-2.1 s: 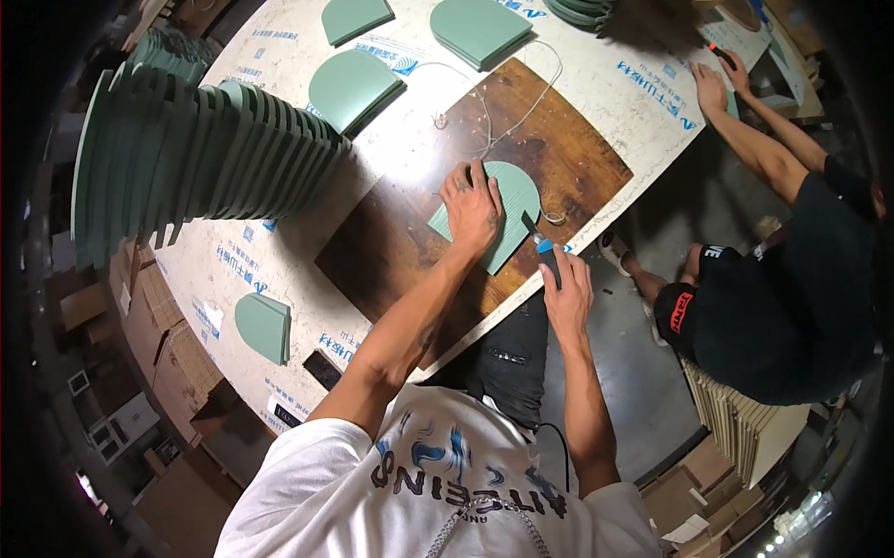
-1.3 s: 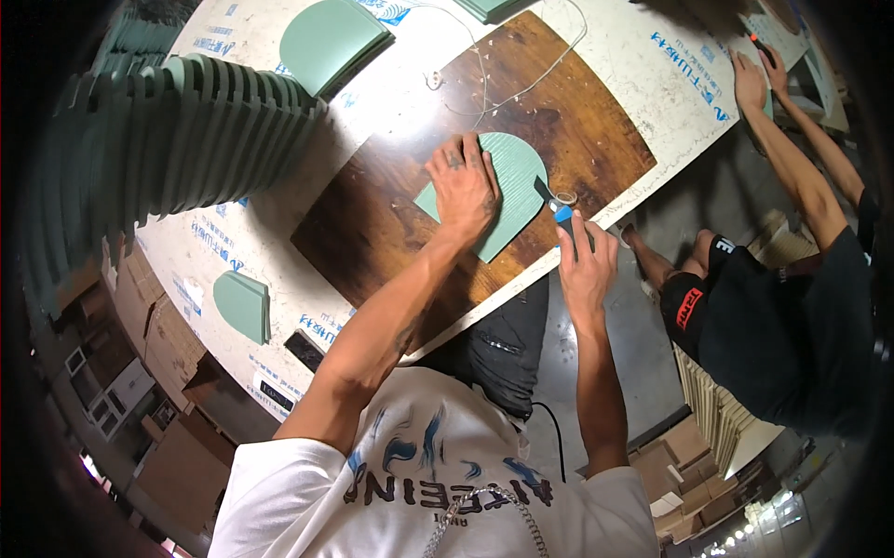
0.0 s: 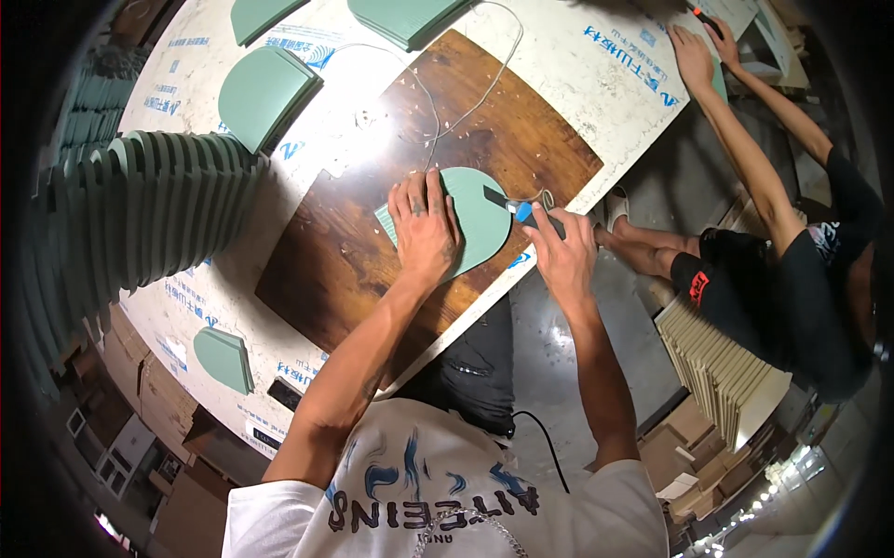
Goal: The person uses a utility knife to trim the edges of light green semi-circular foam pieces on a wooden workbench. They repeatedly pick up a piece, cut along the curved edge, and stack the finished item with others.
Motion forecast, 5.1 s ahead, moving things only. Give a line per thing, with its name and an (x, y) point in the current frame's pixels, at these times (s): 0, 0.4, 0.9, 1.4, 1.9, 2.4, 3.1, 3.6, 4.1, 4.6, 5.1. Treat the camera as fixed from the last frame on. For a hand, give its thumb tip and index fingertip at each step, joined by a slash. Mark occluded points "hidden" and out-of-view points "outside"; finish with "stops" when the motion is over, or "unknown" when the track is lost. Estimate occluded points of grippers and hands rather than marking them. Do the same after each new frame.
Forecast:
blue and black utility knife: (525, 213) (518, 225) (518, 233) (525, 238) (526, 227) (530, 233) (490, 151) (493, 151) (450, 89) (551, 261) (596, 280)
light green arch-shaped piece: (450, 223) (450, 224) (441, 211) (444, 211) (441, 214) (445, 199) (448, 202) (450, 203) (452, 201) (457, 213) (509, 304)
left hand: (444, 200)/(433, 169) (454, 193)/(462, 168) (405, 191)/(378, 168) (434, 181)/(396, 159) (434, 184)/(396, 160) (454, 163)/(434, 133) (432, 172)/(415, 154) (437, 175)/(419, 155) (440, 170)/(426, 147) (470, 196)/(471, 159) (488, 265)/(482, 267)
right hand: (526, 231)/(533, 207) (524, 244)/(532, 219) (521, 251)/(530, 227) (523, 257)/(534, 236) (524, 245)/(534, 221) (532, 250)/(537, 223) (498, 171)/(498, 143) (502, 166)/(496, 139) (464, 107)/(468, 85) (532, 263)/(541, 269) (560, 290)/(563, 275)

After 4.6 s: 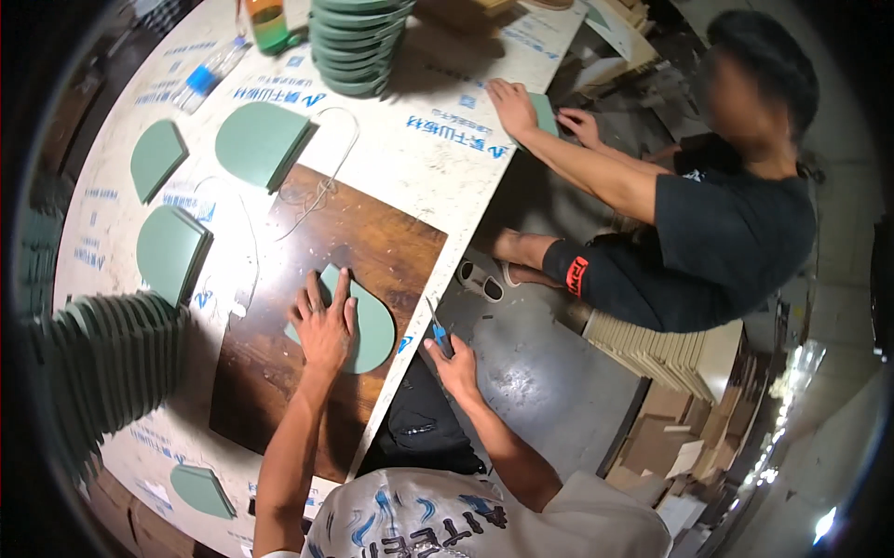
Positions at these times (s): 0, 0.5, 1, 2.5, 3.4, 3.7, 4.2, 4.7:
blue and black utility knife: (440, 333) (474, 337) (516, 426) (393, 342) (401, 346) (409, 352) (411, 323) (416, 323)
light green arch-shaped piece: (345, 321) (409, 382) (387, 475) (336, 295) stops
left hand: (352, 303)/(344, 272) (377, 357)/(376, 359) (295, 483)/(311, 447) (334, 281)/(318, 255) (323, 288)/(306, 267) (322, 284)/(301, 264) (305, 288)/(291, 268) (304, 279)/(297, 259)
right hand: (423, 341)/(435, 343) (445, 357)/(447, 343) (466, 446)/(451, 411) (404, 362)/(409, 336) (407, 368)/(418, 349) (414, 372)/(425, 353) (398, 328)/(413, 326) (412, 339)/(423, 319)

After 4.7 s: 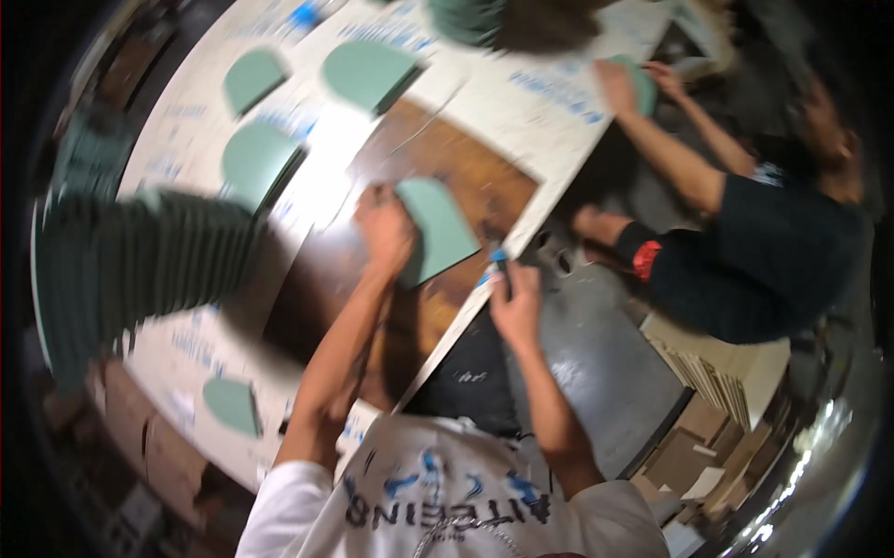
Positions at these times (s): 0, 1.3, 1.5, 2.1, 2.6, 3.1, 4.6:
blue and black utility knife: (500, 262) (504, 271) (500, 261) (480, 211) (487, 231) (492, 210) (488, 222)
left hand: (395, 206)/(390, 187) (406, 202)/(391, 186) (408, 204)/(393, 185) (412, 202)/(397, 177) (407, 206)/(385, 197) (421, 192)/(409, 174) (409, 221)/(402, 186)
right hand: (494, 277)/(507, 260) (509, 288)/(515, 268) (506, 279)/(510, 257) (490, 229)/(489, 206) (494, 250)/(497, 226) (503, 227)/(500, 204) (499, 237)/(498, 214)

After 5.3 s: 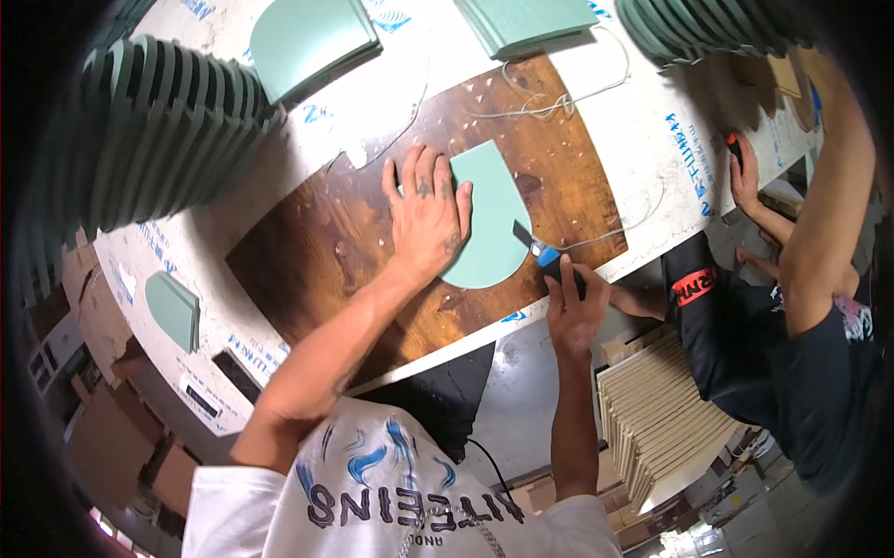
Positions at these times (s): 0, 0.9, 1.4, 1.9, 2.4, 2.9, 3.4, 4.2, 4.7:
blue and black utility knife: (549, 258) (561, 311) (553, 363) (567, 534) (573, 549) outside outside (528, 300) (533, 229)
light green arch-shaped piece: (472, 216) (467, 244) (448, 421) outside outside outside outside (398, 290) (308, 16)
left hand: (463, 183)/(443, 153) (460, 223)/(478, 179) (449, 363)/(450, 311) (298, 536)/(350, 494) (251, 530)/(302, 503) (218, 530)/(252, 512) (230, 525)/(263, 517) (348, 310)/(372, 290) (296, 66)/(312, 74)
right hand: (548, 279)/(563, 256) (535, 316)/(540, 319) (515, 380)/(523, 360) (503, 538)/(518, 499) (535, 554)/(510, 525) outside/(503, 554) outside/(519, 546) (517, 294)/(513, 278) (520, 237)/(516, 237)

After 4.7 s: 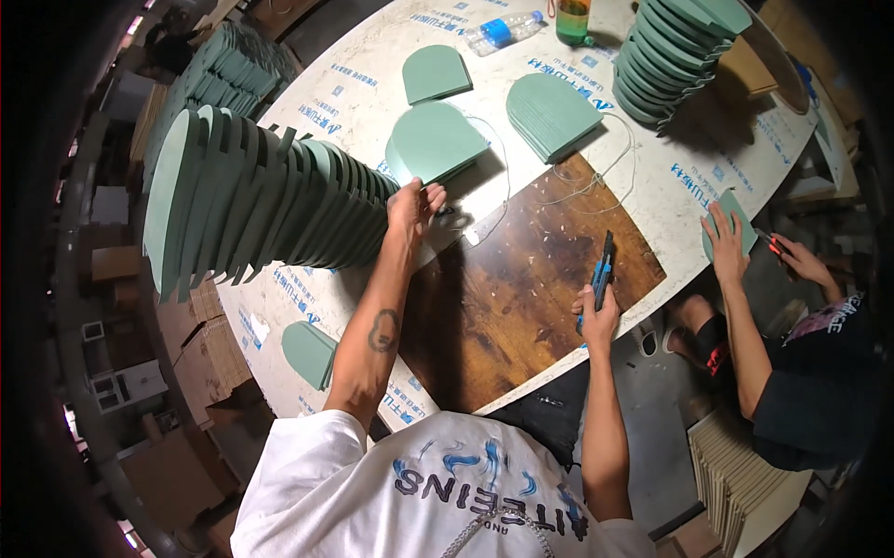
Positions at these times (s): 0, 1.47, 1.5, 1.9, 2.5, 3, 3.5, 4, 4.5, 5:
blue and black utility knife: (601, 279) (601, 391) (601, 393) (592, 383) (599, 381) (599, 380) (599, 375) (264, 92) (253, 88) (213, 100)
light green arch-shaped piece: hidden (174, 176) (174, 175) (168, 179) (198, 154) (206, 153) (202, 141) (221, 135) (214, 141) (200, 161)
left hand: (427, 175)/(437, 181) (212, 91)/(219, 83) (213, 87)/(219, 87) (188, 93)/(185, 110) (179, 55)/(192, 85) (203, 45)/(205, 83) (187, 23)/(198, 68) (214, 2)/(220, 60) outside/(235, 42) (205, 7)/(224, 46)
right hand: (592, 286)/(590, 288) (586, 398)/(587, 390) (586, 401)/(586, 395) (577, 394)/(579, 396) (587, 388)/(588, 379) (588, 385)/(589, 375) (583, 379)/(584, 373) (227, 134)/(245, 126) (211, 105)/(228, 88) (179, 118)/(192, 112)

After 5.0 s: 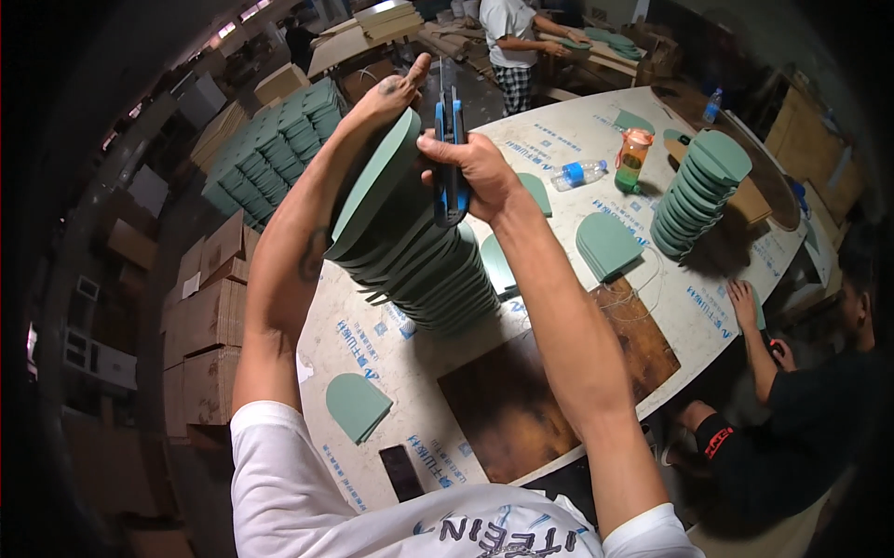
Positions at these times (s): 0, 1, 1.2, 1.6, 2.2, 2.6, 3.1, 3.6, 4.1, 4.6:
blue and black utility knife: (448, 146) (546, 139) (572, 336) (622, 448) (628, 440) (627, 451) (635, 453) (625, 444) (621, 437) (622, 446)
light green arch-shaped piece: (376, 184) (238, 248) (374, 438) (574, 421) (591, 406) (597, 420) (597, 419) (598, 407) stops
left hand: (425, 64)/(408, 104) (248, 50)/(269, 144) (380, 211)/(411, 336) (526, 374)/(552, 381) (532, 360)/(511, 345) (545, 365)/(518, 330) (582, 403)/(580, 372) (597, 406)/(600, 378) stops
right hand: (416, 141)/(418, 142) (517, 144)/(522, 152) (545, 335)/(542, 333) (624, 437)/(608, 433) (624, 427)/(622, 430) (615, 442)/(623, 435) (627, 444)/(625, 445) (619, 433)/(620, 433) (618, 425)/(618, 429) (620, 434)/(622, 435)

